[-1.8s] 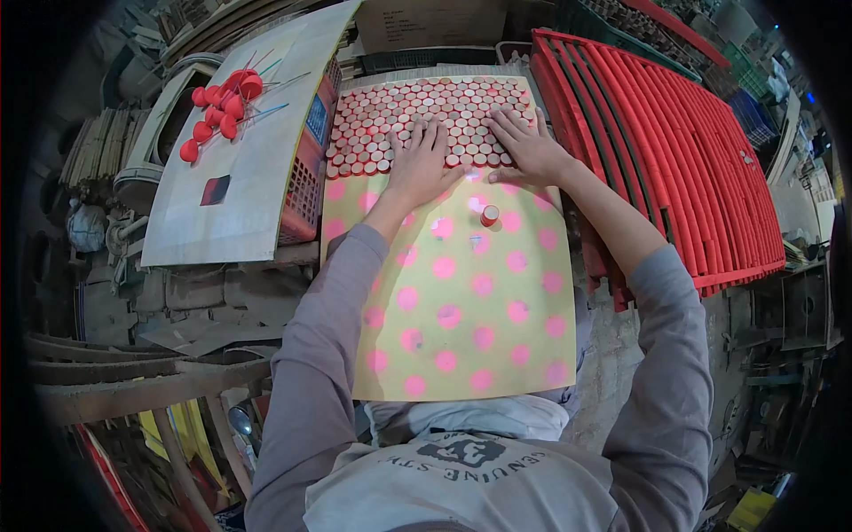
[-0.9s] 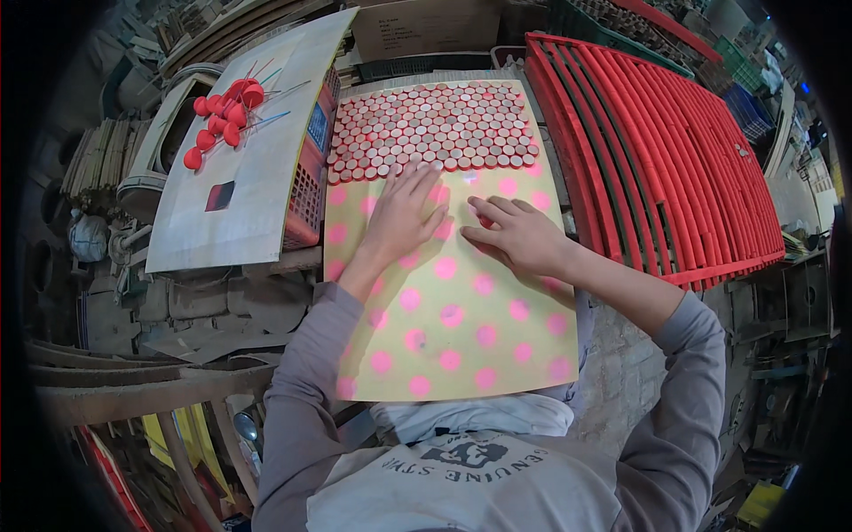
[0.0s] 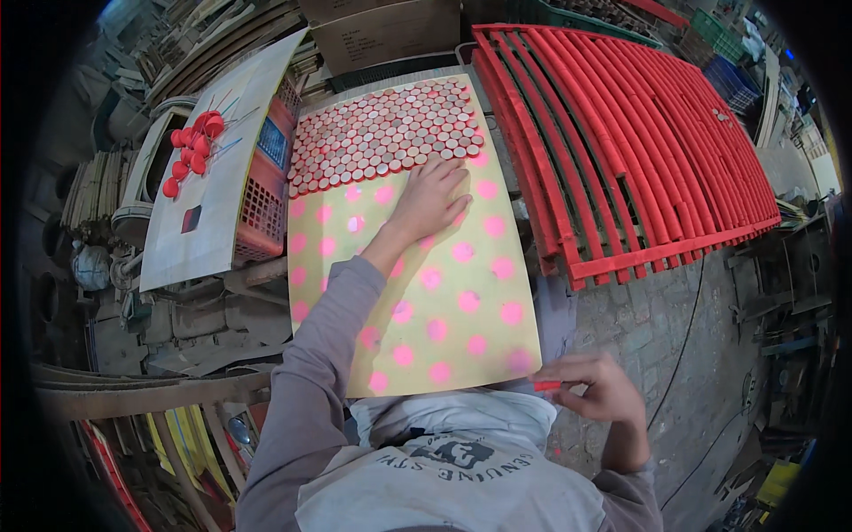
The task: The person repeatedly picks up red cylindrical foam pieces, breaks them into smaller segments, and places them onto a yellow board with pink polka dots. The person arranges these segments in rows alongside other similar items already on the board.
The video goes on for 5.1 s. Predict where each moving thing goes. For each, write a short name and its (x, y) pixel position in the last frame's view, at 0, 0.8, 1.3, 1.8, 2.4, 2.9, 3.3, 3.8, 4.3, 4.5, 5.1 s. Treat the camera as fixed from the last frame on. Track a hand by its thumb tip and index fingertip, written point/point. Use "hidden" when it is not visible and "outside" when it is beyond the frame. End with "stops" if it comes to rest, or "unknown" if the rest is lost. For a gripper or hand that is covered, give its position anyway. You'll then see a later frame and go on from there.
short red round segment: (539, 386) (395, 269) (334, 217) (323, 211) (310, 204) (308, 204) (309, 197) (305, 197) stops
short red round segment: (547, 386) (433, 376) (381, 247) (311, 205) (304, 223) stops
short red round segment: (556, 386) (450, 371) hidden hidden (343, 187) (325, 192) (325, 195) (325, 198) stops
left hand: (467, 199)/(464, 174) (420, 386)/(416, 370) (338, 219)/(320, 203) (309, 371)/(298, 360) (350, 376)/(340, 367) (374, 349)/(358, 340) stops
right hand: (556, 396)/(538, 377) (442, 387)/(431, 366) (390, 247)/(384, 237) (320, 195)/(325, 193) (331, 202)/(333, 192) (311, 210)/(323, 204) (313, 201)/(325, 196) (316, 199)/(325, 193) (338, 243)/(331, 236) (330, 226)/(328, 223) (305, 168)/(299, 168)

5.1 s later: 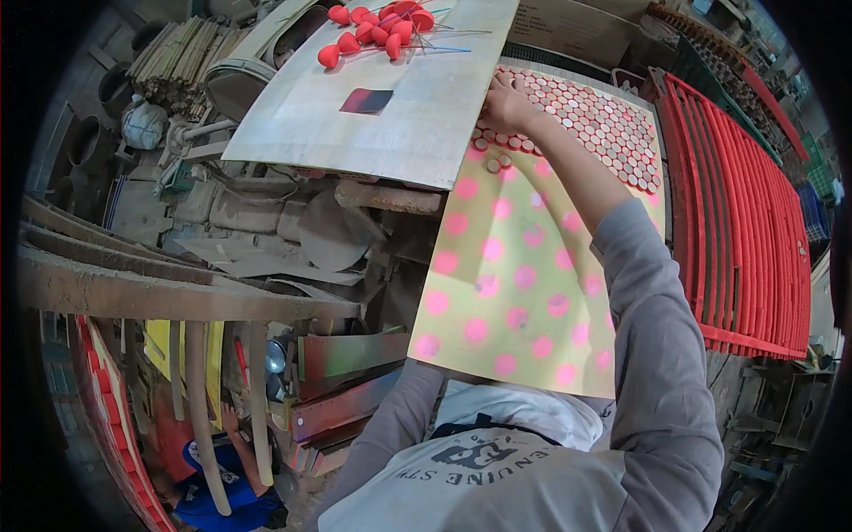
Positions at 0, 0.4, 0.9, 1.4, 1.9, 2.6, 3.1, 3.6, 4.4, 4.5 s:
short red round segment: (493, 165) (493, 165) (493, 165) (493, 165) (493, 165) (493, 165) (502, 162) (512, 160) (493, 147) (493, 147)
right hand: (477, 114)/(468, 111) (485, 110)/(472, 104) (485, 109)/(475, 101) (495, 91)/(485, 89) (496, 84)/(482, 77) (517, 74)/(506, 66) (495, 175)/(485, 163) (511, 167)/(509, 161) (499, 152)/(505, 150) (499, 152)/(505, 150)

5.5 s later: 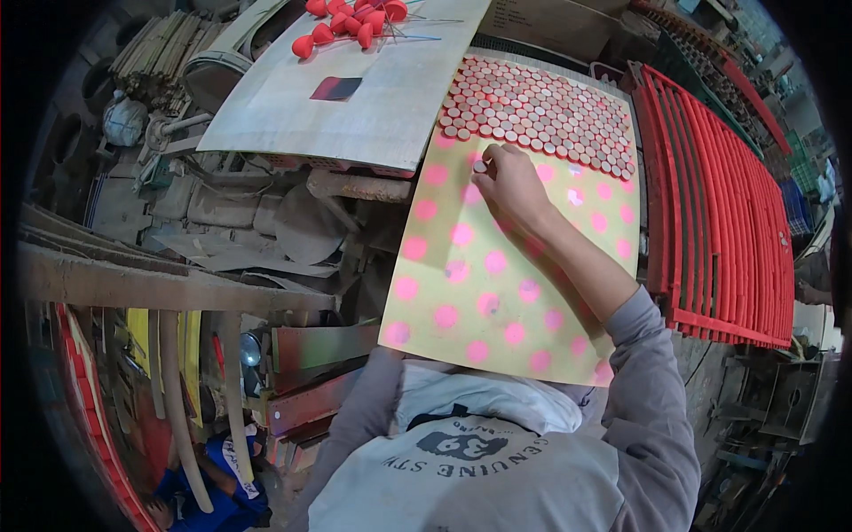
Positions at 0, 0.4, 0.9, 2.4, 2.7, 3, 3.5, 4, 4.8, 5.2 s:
short red round segment: (479, 168) (479, 143) stops
red foam cylinder: hidden hidden hidden hidden hidden hidden hidden hidden (718, 218) (652, 365)
left hand: (418, 303)/(413, 298) (383, 327)/(373, 337) (459, 169)/(447, 142) (460, 142)/(433, 109) (458, 154)/(442, 124) (495, 193)/(482, 156) (484, 267)/(476, 237) (447, 300)/(439, 272) (468, 309)/(468, 283) (602, 354)/(632, 310)
right hand: (482, 168)/(491, 162) (484, 151)/(496, 151) (480, 148)/(495, 149) (479, 149)/(494, 147) (563, 157)/(573, 149) (717, 206)/(725, 208) (718, 240)/(727, 245) (701, 205)/(711, 215) (718, 213)/(714, 228) (629, 329)/(617, 334)

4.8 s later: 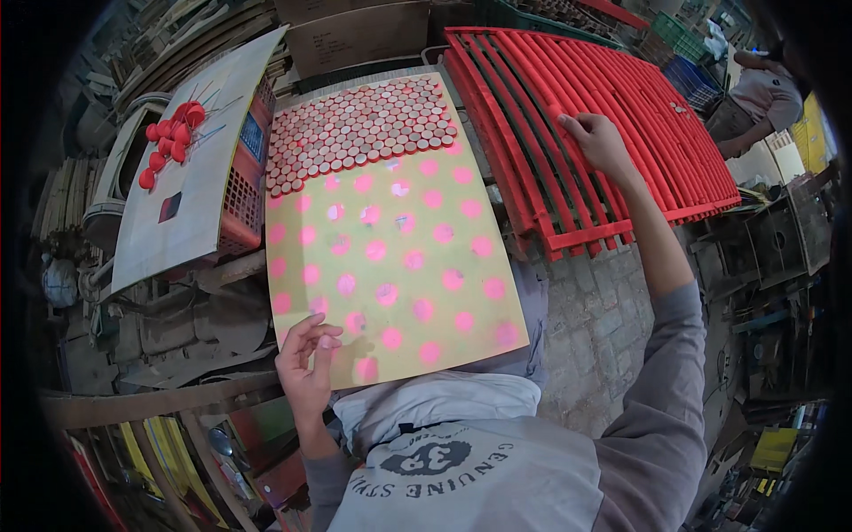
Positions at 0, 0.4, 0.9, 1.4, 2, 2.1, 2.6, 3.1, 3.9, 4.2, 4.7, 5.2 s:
red foam cylinder: (564, 122) (514, 310) (434, 272) (414, 250) stops
short red round segment: hidden (471, 304) (386, 297) (379, 296) (401, 304) (406, 319) (419, 323) (415, 324) (425, 287) stops
short red round segment: hidden (451, 298) (380, 306) (368, 304) (386, 307) (392, 322) (398, 326) (398, 325) (385, 318) (412, 320) (417, 330) (425, 330)
short red round segment: hidden (435, 293) (381, 312) (363, 313) (378, 312) (384, 326) (391, 330) (393, 331) (381, 327) (408, 327) (409, 328) (417, 328)
left hand: (330, 337)/(322, 314) (448, 326)/(441, 271) (371, 299)/(384, 288) (382, 309)/(369, 289) (396, 317)/(394, 295) (401, 331)/(402, 311) (416, 334)/(416, 310) (416, 330)/(417, 317) (399, 322)/(397, 302) (410, 335)/(407, 310) (411, 343)/(408, 311) (415, 343)/(416, 317)
right hand: (560, 118)/(569, 135) (459, 289)/(466, 297) (429, 242)/(422, 260) (418, 255)/(420, 240) (407, 320)/(403, 295) (412, 331)/(407, 310) (425, 337)/(422, 312) (426, 333)/(418, 315) (434, 300)/(436, 262) (428, 331)/(426, 298) (423, 343)/(415, 312) (431, 341)/(416, 312)

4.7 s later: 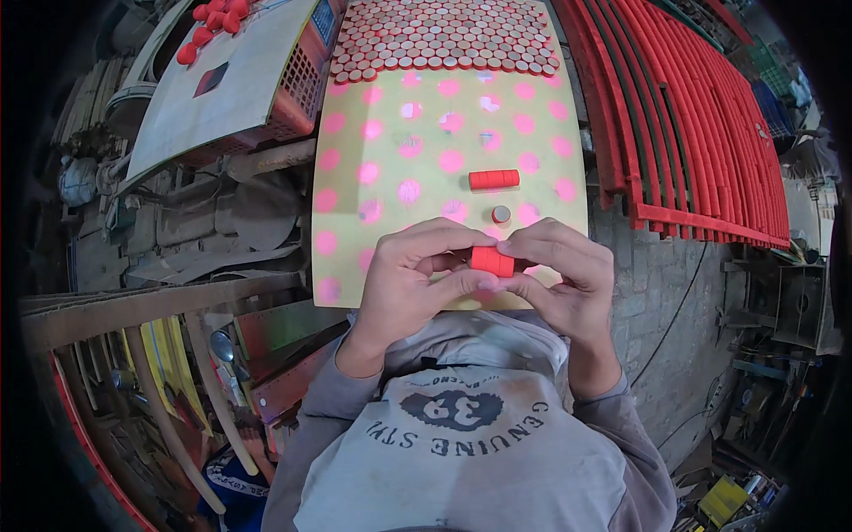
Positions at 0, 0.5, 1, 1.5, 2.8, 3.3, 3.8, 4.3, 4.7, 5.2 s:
short red round segment: (503, 265) (512, 267) (482, 261) (409, 94) (396, 76) (402, 77) (405, 74) stops
short red round segment: (482, 258) (491, 260) (457, 248) hidden hidden (358, 167) (355, 162) stops
left hand: (485, 277)/(492, 240) (489, 278)/(497, 248) (469, 262)/(472, 229) (368, 202)/(377, 183) (365, 174)/(363, 159) (367, 171)/(359, 164) (366, 169)/(351, 152) (384, 108)/(353, 70) (360, 151)/(334, 111) (316, 221)/(318, 197)
right hand: (499, 281)/(504, 243) (507, 280)/(504, 244) (482, 272)/(472, 238) (409, 106)/(417, 97) (406, 85)/(404, 72) (405, 85)/(413, 73) (410, 80)/(419, 68) (424, 85)/(436, 72) (437, 95)/(446, 85) (590, 315)/(588, 288)

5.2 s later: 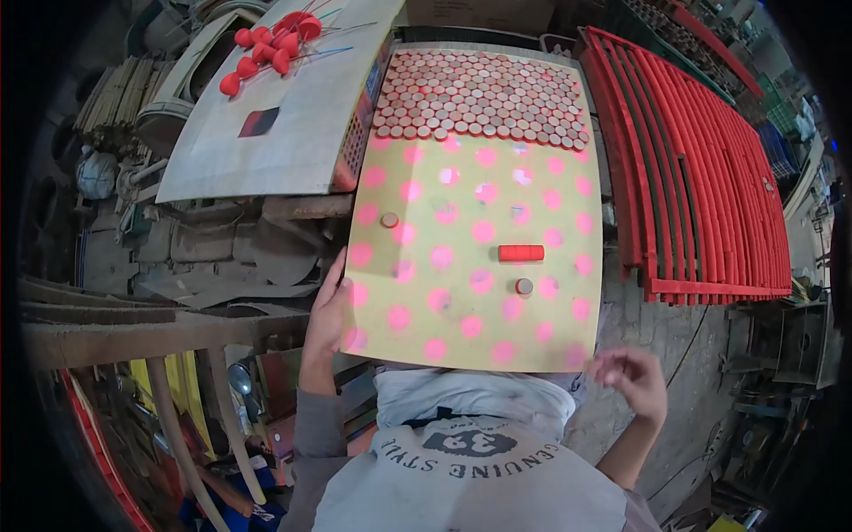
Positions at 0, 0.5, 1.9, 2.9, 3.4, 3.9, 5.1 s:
short red round segment: (389, 221) (389, 221) (389, 221) (456, 146) (465, 143) (458, 139) (458, 139)
left hand: (350, 277)/(351, 252) (363, 253)/(350, 228) (427, 142)/(397, 105) (356, 269)/(345, 238) (320, 301)/(296, 276) (339, 297)/(326, 274) (535, 267)/(547, 233)
right hand: (601, 376)/(600, 353) (606, 374)/(608, 343) (445, 146)/(457, 143) (457, 145)/(468, 135) (466, 141)/(476, 136) (524, 195)/(536, 181) (552, 257)/(552, 238)

